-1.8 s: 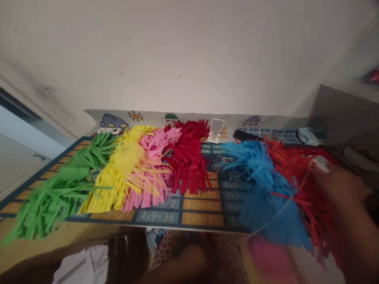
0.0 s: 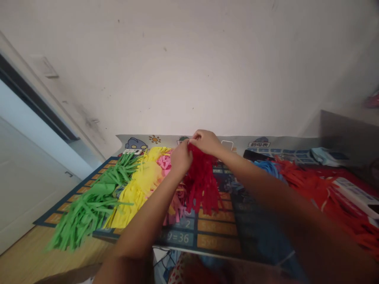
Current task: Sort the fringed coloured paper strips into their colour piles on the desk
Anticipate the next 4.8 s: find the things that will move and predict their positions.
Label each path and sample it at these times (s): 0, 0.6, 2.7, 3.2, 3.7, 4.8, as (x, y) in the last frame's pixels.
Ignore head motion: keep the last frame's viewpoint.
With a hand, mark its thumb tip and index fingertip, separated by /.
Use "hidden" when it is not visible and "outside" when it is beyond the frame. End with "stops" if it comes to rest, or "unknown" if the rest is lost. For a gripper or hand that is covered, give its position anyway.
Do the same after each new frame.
dark red fringed paper sheet: (201, 170) (201, 169) (225, 219) (225, 231) (229, 222) (221, 223)
left hand: (190, 150)/(189, 139) (213, 175)/(218, 169) (230, 258)/(228, 236) (211, 237)/(216, 232) (208, 226)/(212, 226) (210, 214)/(207, 223)
right hand: (191, 143)/(192, 140) (211, 147)/(209, 150) (226, 264)/(221, 237) (236, 240)/(231, 240) (266, 223)/(257, 213) (231, 218)/(235, 227)

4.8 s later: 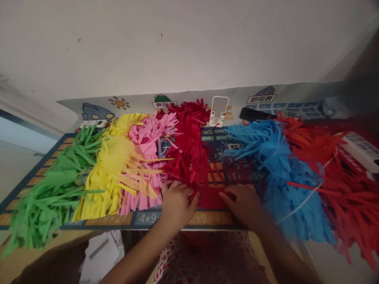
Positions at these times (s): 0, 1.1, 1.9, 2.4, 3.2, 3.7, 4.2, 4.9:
left hand: (197, 192)/(194, 201) (197, 189)/(198, 184) (198, 196)/(200, 196) (197, 188)/(192, 195) (207, 198)/(205, 196) (196, 194)/(195, 197) (195, 187)/(192, 192) (206, 193)/(207, 193)
right hand: (221, 191)/(224, 198) (229, 187)/(233, 184) (223, 199)/(223, 197) (223, 190)/(227, 194) (218, 190)/(220, 193) (224, 193)/(228, 193) (226, 190)/(231, 191) (218, 188)/(221, 189)

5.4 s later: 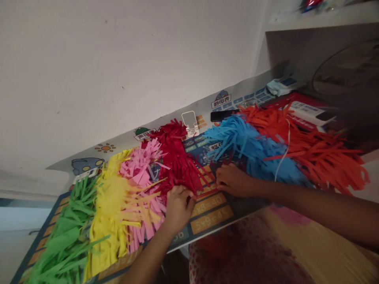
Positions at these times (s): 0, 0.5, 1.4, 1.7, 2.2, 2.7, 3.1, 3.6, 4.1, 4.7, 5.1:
dark red fringed paper sheet: (207, 193) (203, 193) (210, 231) (208, 240) (191, 234) (201, 253) (205, 255) (207, 247) (194, 248) (207, 237) (205, 218)
left hand: (193, 195)/(193, 199) (202, 200)/(206, 199) (194, 220)/(199, 219) (199, 220)/(207, 219) (175, 205)/(183, 208) (188, 208)/(192, 207) (193, 209)/(200, 212) (195, 211)/(196, 208) (192, 211)/(193, 209) (199, 205)/(202, 205) (202, 208)/(201, 202)
right hand: (217, 186)/(220, 187) (209, 193)/(210, 196) (199, 222)/(205, 220) (200, 214)/(206, 210) (211, 170)/(209, 169) (203, 183)/(203, 185) (200, 205)/(200, 205) (200, 206)/(199, 206) (202, 204)/(200, 199) (205, 199)/(202, 201) (255, 142)/(253, 142)

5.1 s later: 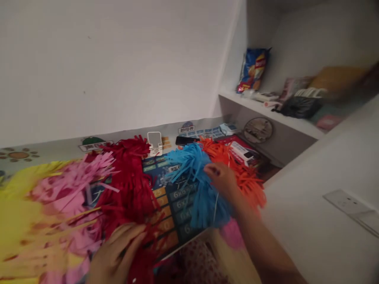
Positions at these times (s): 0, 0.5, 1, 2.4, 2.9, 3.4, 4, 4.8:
dark red fringed paper sheet: (145, 251) (132, 253) outside hidden hidden hidden hidden hidden
pink fringed paper sheet: (71, 204) (71, 204) (71, 204) (71, 204) (71, 204) (76, 210) (79, 215) (77, 218)
white string: (217, 199) (219, 194) (134, 249) hidden hidden hidden hidden hidden
yellow fringed paper sheet: (21, 225) (21, 225) (21, 225) (21, 225) (21, 225) outside outside outside
left hand: (144, 238)/(146, 231) (127, 230)/(130, 226) (131, 239)/(132, 240) unknown
right hand: (204, 171)/(204, 170) (224, 155)/(226, 161) (144, 241)/(147, 251) unknown

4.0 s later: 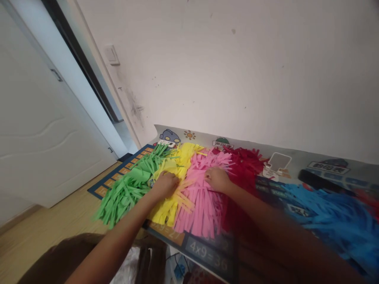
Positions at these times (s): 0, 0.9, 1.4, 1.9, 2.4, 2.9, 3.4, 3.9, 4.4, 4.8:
pink fringed paper sheet: (201, 181) (199, 183) (204, 169) (228, 195) (281, 252) (273, 254) (283, 240) (276, 267) (269, 258) (284, 271)
left hand: (177, 184)/(177, 186) (177, 185)/(177, 188) (177, 180)/(182, 178) (210, 187)/(208, 183) (307, 254)/(290, 236) (288, 234)/(275, 191) (267, 230)/(274, 229) outside (273, 274)/(281, 264) (277, 281)/(284, 272)
right hand: (207, 178)/(206, 180) (197, 180)/(197, 183) (215, 153)/(216, 155) unknown

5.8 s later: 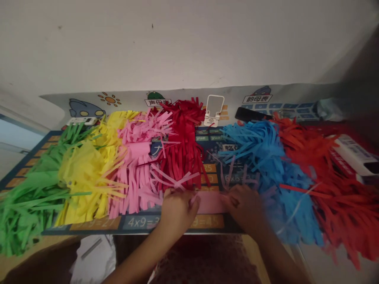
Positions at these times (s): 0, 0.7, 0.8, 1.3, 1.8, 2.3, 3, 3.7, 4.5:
pink fringed paper sheet: (210, 203) (217, 202) (214, 202) (208, 197) stops
left hand: (196, 197)/(195, 202) (205, 204)/(205, 203) (204, 208)/(203, 209) (194, 201)/(199, 198) (193, 192)/(186, 202) (193, 191)/(194, 188) (200, 198)/(198, 199) (193, 196)/(190, 199) (202, 202)/(205, 198)
right hand: (223, 194)/(230, 205) (232, 205)/(228, 196) (223, 216)/(216, 211) (222, 202)/(221, 198) (223, 191)/(228, 197) (228, 189)/(229, 186) (216, 196)/(217, 195) (227, 195)/(229, 196) (214, 199)/(217, 201)

